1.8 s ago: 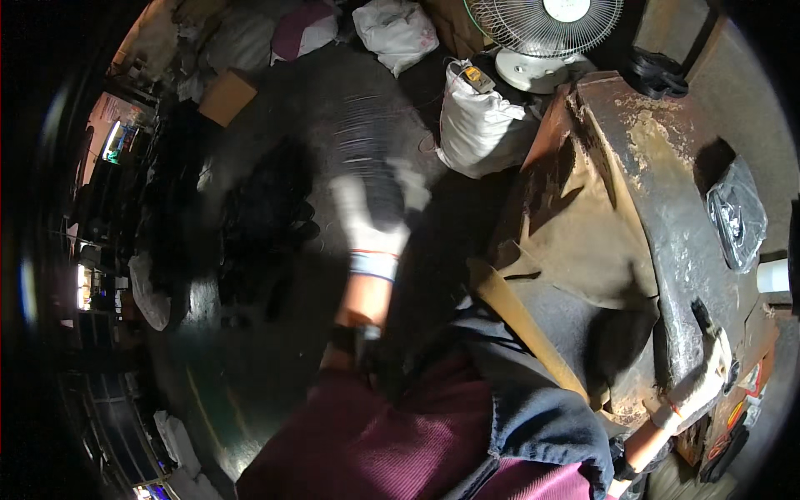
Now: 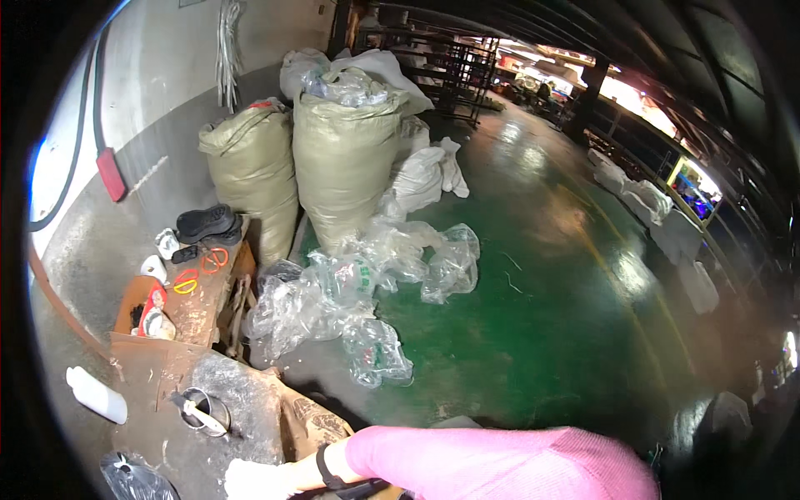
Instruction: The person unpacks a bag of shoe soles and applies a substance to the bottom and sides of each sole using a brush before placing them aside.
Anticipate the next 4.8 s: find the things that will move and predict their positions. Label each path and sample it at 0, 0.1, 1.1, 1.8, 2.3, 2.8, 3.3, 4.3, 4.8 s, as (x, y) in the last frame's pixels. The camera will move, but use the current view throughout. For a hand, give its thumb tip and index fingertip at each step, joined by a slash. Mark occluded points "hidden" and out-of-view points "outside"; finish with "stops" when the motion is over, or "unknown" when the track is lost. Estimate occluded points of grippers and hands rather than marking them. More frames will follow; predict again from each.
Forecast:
clear plastic bag: (135, 480) (135, 480) hidden hidden hidden outside outside outside outside
stack of black shoe soles: (135, 484) (135, 484) hidden hidden hidden outside stops
right hand: outside outside outside outside outside (227, 487)/(242, 499) outside outside outside

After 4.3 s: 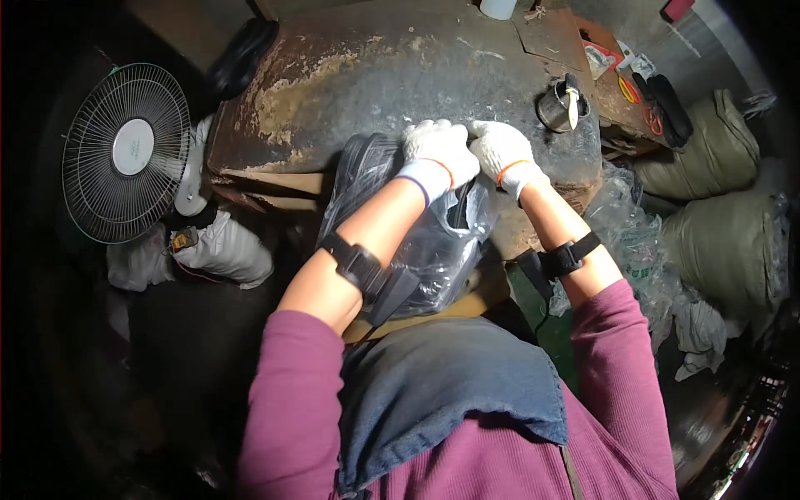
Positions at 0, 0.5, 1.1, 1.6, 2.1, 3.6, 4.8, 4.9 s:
clear plastic bag: (415, 231) (393, 226) (345, 118) (421, 149) (442, 66) (749, 222) hidden hidden
stack of black shoe soles: (406, 225) (395, 228) (351, 162) hidden hidden (444, 172) stops
black rubber shoe sole: hidden hidden hidden hidden hidden (289, 171) (324, 126) (333, 129)
left hand: (463, 154)/(454, 139) (369, 124)/(364, 128) (212, 187)/(219, 179) (323, 162)/(326, 149) (339, 181)/(336, 166) (282, 188)/(283, 171) (261, 175)/(341, 117) (275, 177)/(352, 129)
right hand: (470, 140)/(465, 138) (481, 149)/(477, 147) (456, 114)/(468, 86) (415, 107)/(409, 107) (440, 58)/(423, 57) (647, 180)/(643, 170) (574, 105)/(572, 103) (581, 94)/(576, 81)

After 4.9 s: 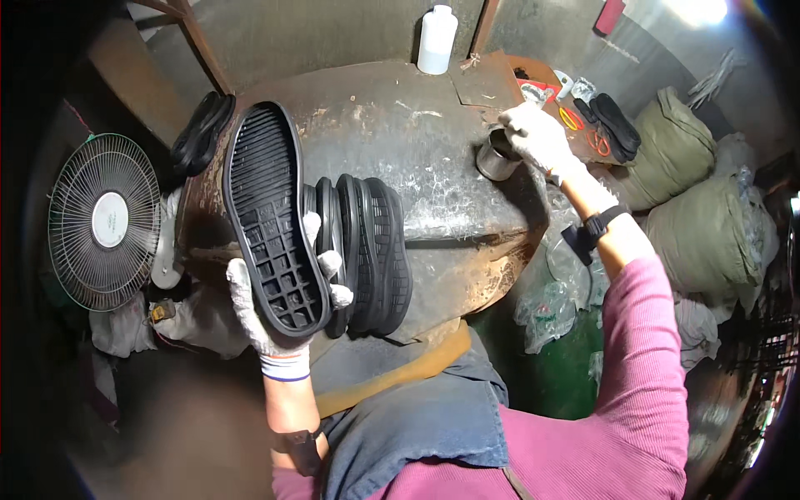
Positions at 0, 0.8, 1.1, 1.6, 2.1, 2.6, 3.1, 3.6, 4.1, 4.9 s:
small wooden-handled brush: (514, 137) (518, 136) (536, 138) (476, 132) (401, 207) (423, 254) (452, 173) (421, 156) (406, 192) (362, 298)
black rubber shoe sole: (272, 219) (321, 217) (335, 204) (407, 223) (384, 228) (375, 211) (386, 234) (381, 246) (365, 248) (338, 221)
left hand: (228, 266)/(289, 216) (277, 238)/(336, 211) (300, 216)/(358, 194) (352, 225)/(407, 222) (340, 221)/(395, 213) (335, 235)/(349, 214) (348, 246)/(379, 241) (329, 241)/(387, 239) (317, 249)/(374, 241) (298, 232)/(345, 212)
right hand: (513, 137)/(506, 125) (516, 142)/(512, 138) (555, 136)/(550, 138) (483, 132)/(478, 128) (410, 209)/(409, 192) (416, 265)/(411, 247) (448, 180)/(444, 169) (410, 168)/(404, 154) (402, 199)/(395, 180) (371, 309)/(350, 295)

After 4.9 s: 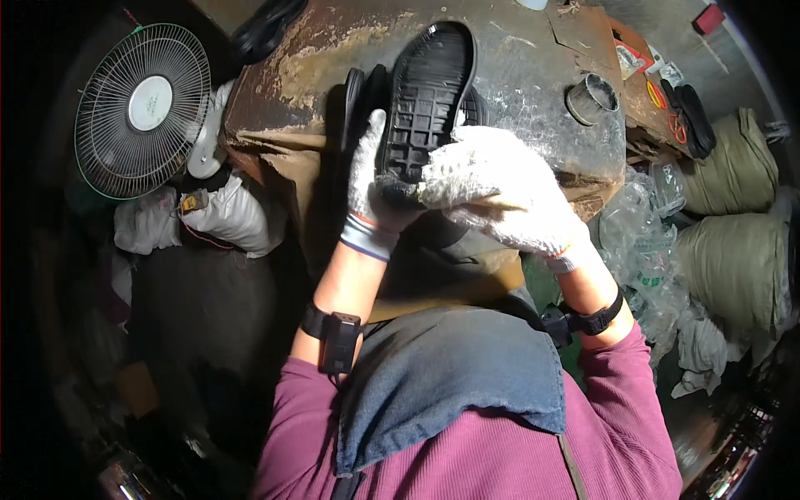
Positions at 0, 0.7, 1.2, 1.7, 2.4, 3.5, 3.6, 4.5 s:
small wooden-handled brush: (444, 195) (489, 130) (522, 60) (505, 61) (634, 90) (595, 100) (601, 98) (592, 95)
black rubber shoe sole: (425, 112) (435, 133) (333, 206) hidden hidden hidden hidden hidden
black rubber shoe sole: hidden hidden hidden hidden (370, 146) (308, 149) (316, 143) (313, 160)
black rubber shoe sole: hidden hidden hidden hidden (341, 142) (335, 108) stops
left hand: (376, 116)/(435, 105) (414, 154)/(418, 129) (289, 219)/(328, 208) (229, 266)/(216, 253) (352, 133)/(350, 122) (389, 125)/(331, 124) (380, 119)/(332, 122) (381, 158)/(313, 161)
right hand: (452, 208)/(435, 186) (478, 136)/(478, 121) (548, 63)/(533, 51) (541, 71)/(534, 66) (632, 91)/(630, 81) (591, 89)/(593, 83) (592, 91)/(598, 84) (582, 76)/(581, 69)

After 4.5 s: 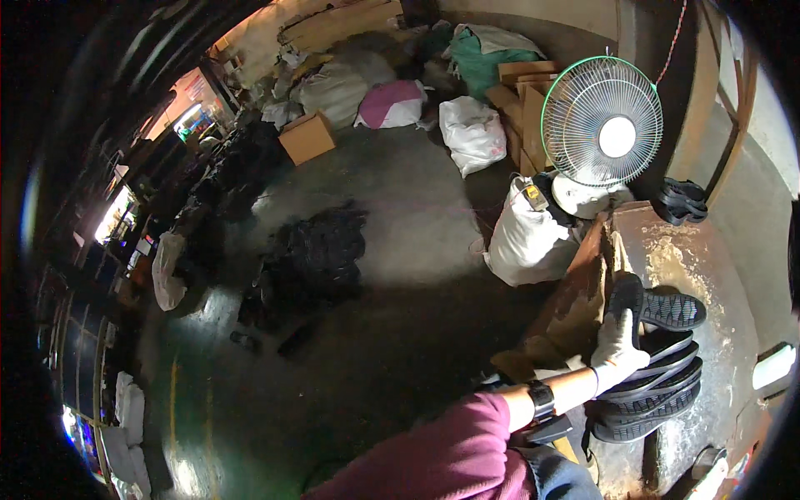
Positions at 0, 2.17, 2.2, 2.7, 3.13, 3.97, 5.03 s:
small wooden-handled brush: (710, 465) (705, 424) (708, 424) (716, 405) (710, 415) (672, 400) (695, 392)
black rubber shoe sole: (624, 309) (669, 390) (670, 392) (656, 404) (651, 403) (663, 383) (667, 372)
left hand: (641, 360)/(623, 309) (669, 368)/(662, 396) (669, 373)/(660, 401) (662, 376)/(654, 418) (658, 370)/(661, 413) (658, 354)/(678, 384) (640, 378)/(662, 373)
right hand: (721, 450)/(725, 446) (698, 423)/(703, 417) (706, 421)/(710, 416) (713, 402)/(720, 392) (707, 408)/(713, 402) (661, 411)/(672, 400) (690, 391)/(697, 385)

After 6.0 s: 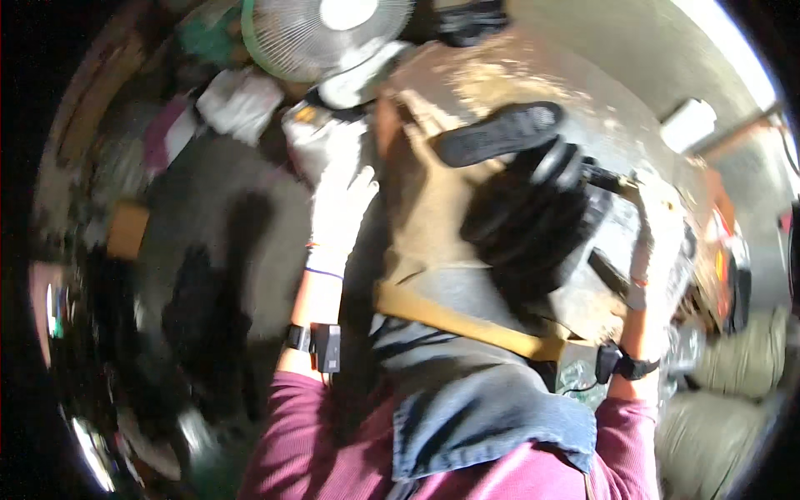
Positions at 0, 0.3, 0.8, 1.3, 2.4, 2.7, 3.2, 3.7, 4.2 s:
small wooden-handled brush: (625, 187) (714, 236) (689, 250) (712, 237) (645, 282) (668, 271) (667, 260) (680, 229) (664, 220)
black rubber shoe sole: (498, 134) (528, 129) (508, 90) (614, 195) (626, 229) (621, 240) (604, 248) (603, 244) (602, 240)
left hand: (358, 190)/(361, 164) (501, 159)/(505, 109) (488, 128)/(496, 91) (589, 175)/(621, 200) (589, 249)/(611, 213) (593, 235)/(602, 233) (582, 221)/(599, 250) (580, 206)/(615, 241) (581, 209)/(617, 241)
right hand: (652, 189)/(644, 176) (716, 242)/(724, 228) (686, 249)/(686, 249) (714, 253)/(711, 240) (636, 281)/(640, 270) (664, 271)/(666, 257) (665, 259)/(669, 250) (669, 228)/(675, 222) (654, 227)/(657, 213)

